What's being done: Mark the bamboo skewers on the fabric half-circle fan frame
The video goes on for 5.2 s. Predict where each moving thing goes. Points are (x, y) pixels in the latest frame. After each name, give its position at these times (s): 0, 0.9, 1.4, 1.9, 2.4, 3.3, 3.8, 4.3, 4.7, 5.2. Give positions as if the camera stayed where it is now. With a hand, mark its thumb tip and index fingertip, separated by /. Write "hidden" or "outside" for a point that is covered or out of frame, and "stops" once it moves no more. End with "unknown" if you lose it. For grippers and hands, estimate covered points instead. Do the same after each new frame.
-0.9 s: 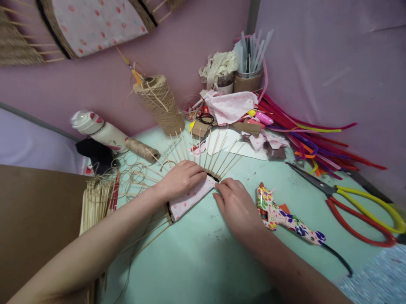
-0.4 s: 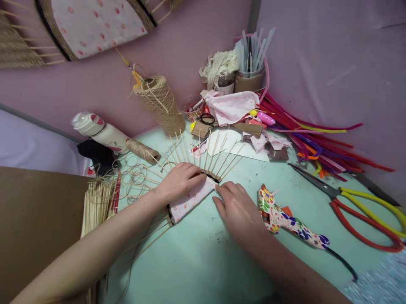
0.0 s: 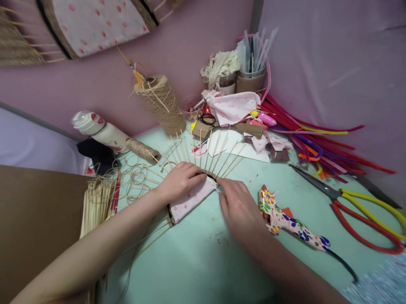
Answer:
left hand: (201, 180)/(205, 177) (200, 178)/(203, 175) (200, 179)/(203, 176) (192, 173)/(197, 172) (190, 176)/(192, 175) (185, 180)/(189, 177) (185, 187)/(195, 181) (189, 187)/(195, 179) (199, 194)/(206, 185) (207, 183)/(212, 182)
right hand: (223, 192)/(215, 182) (219, 196)/(215, 187) (220, 196)/(212, 186) (217, 198)/(211, 190) (216, 200)/(211, 190) (214, 204)/(210, 190) (213, 205)/(207, 188) (214, 207)/(208, 188) (214, 208)/(208, 188) (283, 231)/(282, 212)

